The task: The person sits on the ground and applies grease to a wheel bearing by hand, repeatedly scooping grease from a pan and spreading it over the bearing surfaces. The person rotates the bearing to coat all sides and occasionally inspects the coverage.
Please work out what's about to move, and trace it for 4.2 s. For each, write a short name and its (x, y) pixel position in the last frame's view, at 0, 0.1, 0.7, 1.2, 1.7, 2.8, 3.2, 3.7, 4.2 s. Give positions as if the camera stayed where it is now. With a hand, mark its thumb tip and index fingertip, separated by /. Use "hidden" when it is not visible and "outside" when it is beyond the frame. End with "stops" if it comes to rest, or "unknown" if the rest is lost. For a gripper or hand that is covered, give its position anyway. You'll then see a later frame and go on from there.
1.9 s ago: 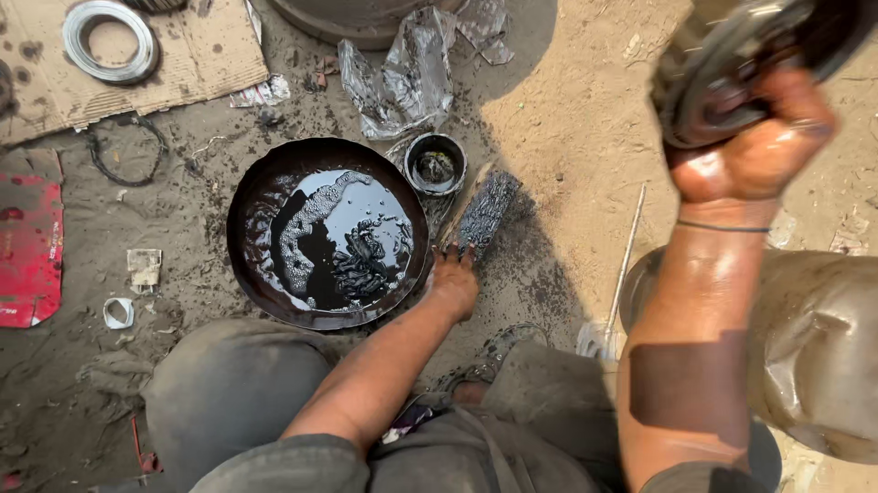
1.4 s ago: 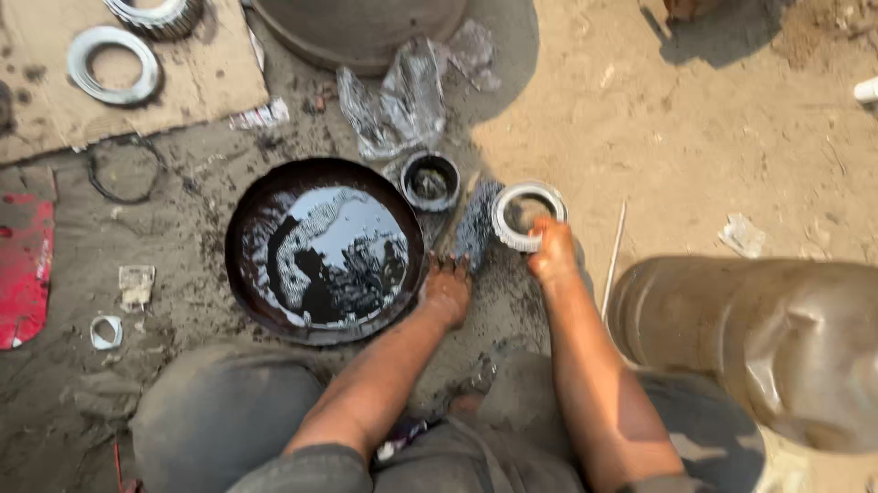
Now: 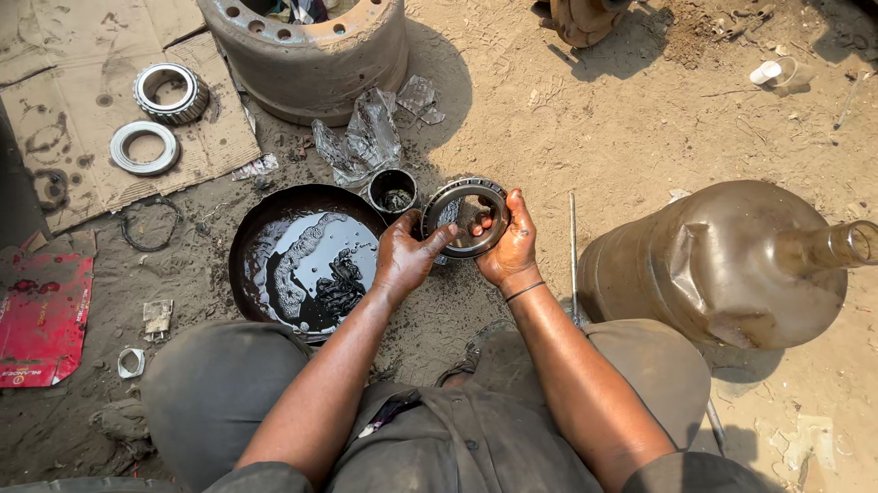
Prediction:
greasy tapered roller bearing: (465, 216) (469, 214) (459, 240) (437, 258) (403, 234) (335, 204) (336, 202) (320, 203) (334, 203)
wooden block with one grease-blackened face: (450, 219) (450, 219) (450, 219) (450, 219) (450, 219) (450, 219) (427, 217) (429, 218) (430, 224)
left hand: (454, 227)/(429, 214) (457, 229)/(431, 213) (420, 203)/(455, 211) (436, 222)/(451, 237) (386, 200)/(408, 219) (334, 189)/(341, 195) (338, 192)/(343, 197) (328, 192)/(329, 200) (343, 193)/(345, 204)
right hand: (518, 189)/(488, 199) (524, 186)/(492, 197) (501, 193)/(456, 207) (494, 191)/(476, 208) (445, 276)/(453, 273) (453, 251)/(432, 226) (449, 255)/(426, 229) (452, 256)/(446, 214) (465, 248)/(459, 216)

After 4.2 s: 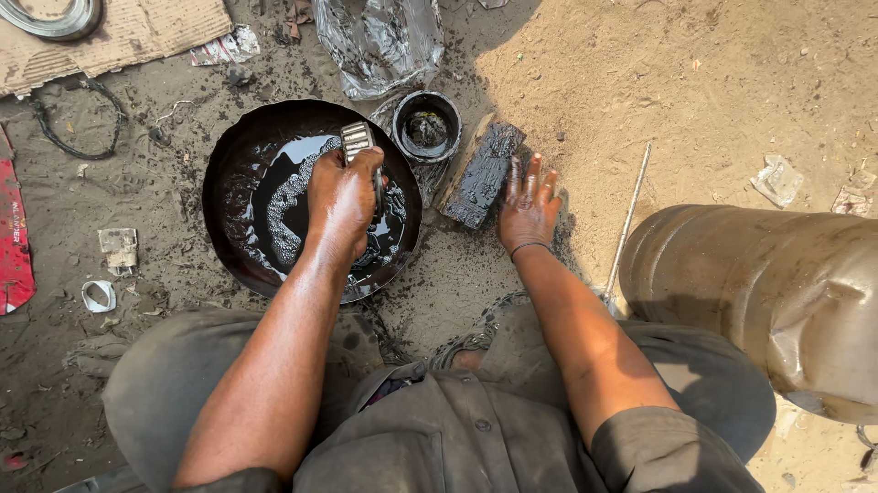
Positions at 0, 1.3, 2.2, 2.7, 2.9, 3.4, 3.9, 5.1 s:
greasy tapered roller bearing: (361, 162) (361, 161) (322, 177) (334, 253) (324, 289) (314, 235) (305, 230) (311, 211)
wooden block with one grease-blackened face: (481, 173) (514, 183) (525, 168) stops
black oil-soaked rag: (364, 243) (364, 243) (364, 243) (364, 243) (364, 243) (364, 243) (353, 231) (368, 196)
left hand: (376, 148)/(376, 160) (373, 158)/(365, 168) (334, 163)/(337, 182) (306, 225)/(326, 223) (272, 260)/(290, 251) (260, 202)/(271, 191) (274, 203)/(283, 203) (274, 183)/(300, 187)
right hand: (518, 201)/(517, 156) (516, 200)/(552, 166) (433, 227)/(454, 198) (419, 216)/(431, 178) (384, 244)/(394, 208) (406, 236)/(417, 208) (364, 230)/(369, 199) (378, 197)/(371, 184)

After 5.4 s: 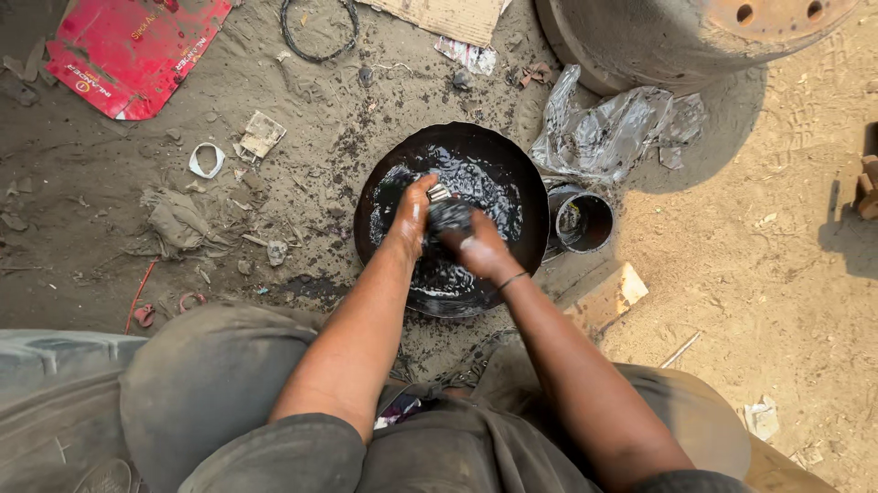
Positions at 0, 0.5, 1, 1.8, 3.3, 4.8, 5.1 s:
greasy tapered roller bearing: (439, 210) (476, 210) (517, 248) (513, 275) (443, 242) (418, 237) (415, 222)
black oil-soaked rag: (451, 220) (492, 176) (516, 192) (557, 242) (498, 243) (445, 279) (445, 279)
left hand: (428, 172)/(445, 185) (481, 177)/(480, 196) (525, 240)/(500, 260) (499, 250)/(503, 275) (403, 193)/(471, 217) (415, 202)/(422, 214) (413, 196)/(420, 207)
right hand: (450, 237)/(459, 209) (484, 194)/(504, 169) (510, 223)/(529, 201) (550, 224)/(523, 232) (467, 266)/(466, 255) (503, 230)/(496, 226) (445, 235)/(433, 237)

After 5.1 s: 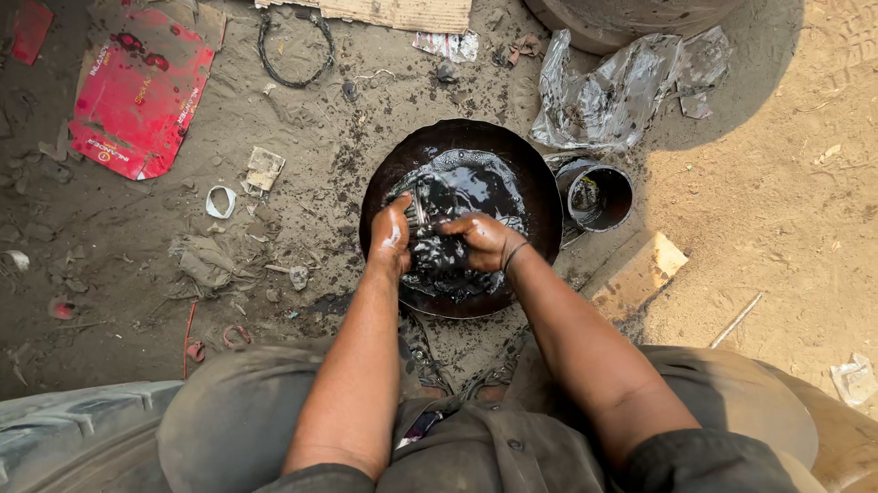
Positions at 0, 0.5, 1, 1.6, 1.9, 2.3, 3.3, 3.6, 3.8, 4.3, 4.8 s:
greasy tapered roller bearing: (416, 219) (421, 213) (447, 206) (498, 257) (501, 284) (475, 276) (501, 232) (492, 220) (520, 241) (554, 280) (548, 294)
left hand: (407, 193)/(419, 201) (395, 187)/(409, 193) (434, 182)/(447, 209) (478, 225)/(477, 269) (455, 247)/(463, 278) (394, 243)/(423, 219) (489, 239)/(483, 221) (475, 219)/(464, 213) (503, 246)/(469, 192) (516, 328)/(500, 277) (535, 336)/(507, 249)
right hand: (449, 225)/(439, 229) (480, 207)/(468, 214) (452, 222)/(457, 200) (503, 222)/(506, 223) (522, 231)/(480, 242) (509, 257)/(497, 232) (524, 241)/(526, 235) (520, 217)/(515, 224) (592, 201)/(557, 219) (676, 241)/(592, 244) (667, 255)/(584, 266)

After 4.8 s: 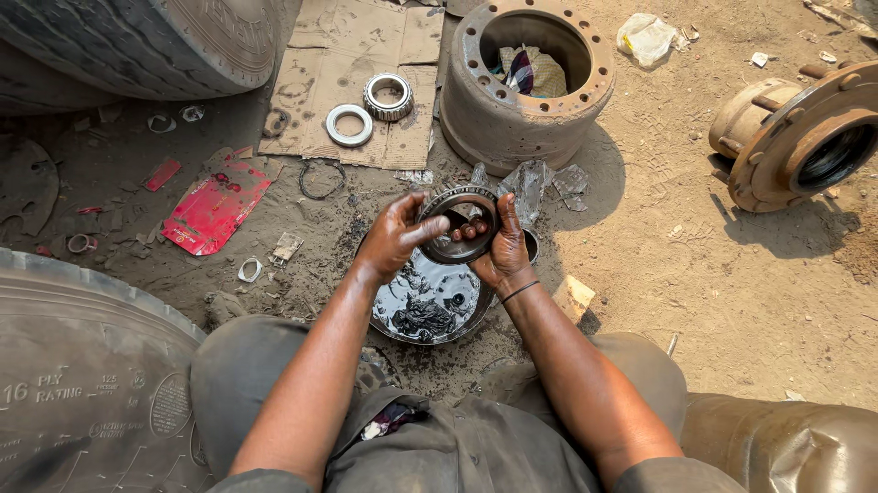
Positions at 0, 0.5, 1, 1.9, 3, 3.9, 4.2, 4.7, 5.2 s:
greasy tapered roller bearing: (460, 225) (462, 225) (463, 227) (469, 226) (455, 275) (397, 279) (395, 272) (408, 263) (409, 281)
left hand: (447, 227)/(436, 203) (442, 239)/(437, 223) (447, 234)/(443, 210) (451, 223)/(449, 211) (445, 238)/(458, 252) (383, 261)/(392, 260) (382, 256)/(396, 261) (393, 241)/(408, 257) (404, 271)/(413, 278)
right hand: (515, 196)/(480, 215) (518, 196)/(482, 218) (521, 199)/(492, 227) (521, 193)/(490, 221) (478, 221)/(465, 238) (472, 266)/(468, 274) (416, 263)/(406, 269) (467, 260)/(461, 259) (410, 265)/(403, 268)

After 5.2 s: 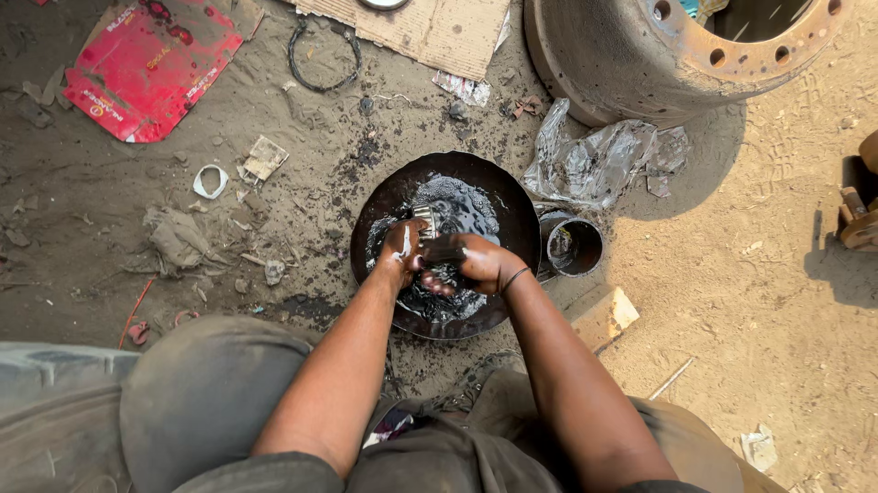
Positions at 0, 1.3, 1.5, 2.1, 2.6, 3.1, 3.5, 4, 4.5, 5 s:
greasy tapered roller bearing: (424, 236) (482, 315) (471, 300) (488, 318) (480, 287) (472, 288) (472, 273) (477, 277) (474, 260) (467, 273)
left hand: (421, 224)/(428, 230) (457, 285)/(472, 314) (454, 274)/(472, 305) (428, 256)/(474, 275) (412, 231)/(442, 264) (407, 228)/(431, 240) (407, 217)/(429, 221) (413, 226)/(454, 236) (437, 228)/(472, 234) (444, 230)/(489, 241)
right hand: (441, 252)/(428, 247) (476, 274)/(501, 254) (477, 277)/(508, 281) (547, 280)/(488, 297) (551, 262)/(530, 261) (544, 270)/(520, 281) (549, 256)/(522, 260) (548, 253)/(514, 259) (526, 286)/(524, 258) (451, 340)/(486, 273)

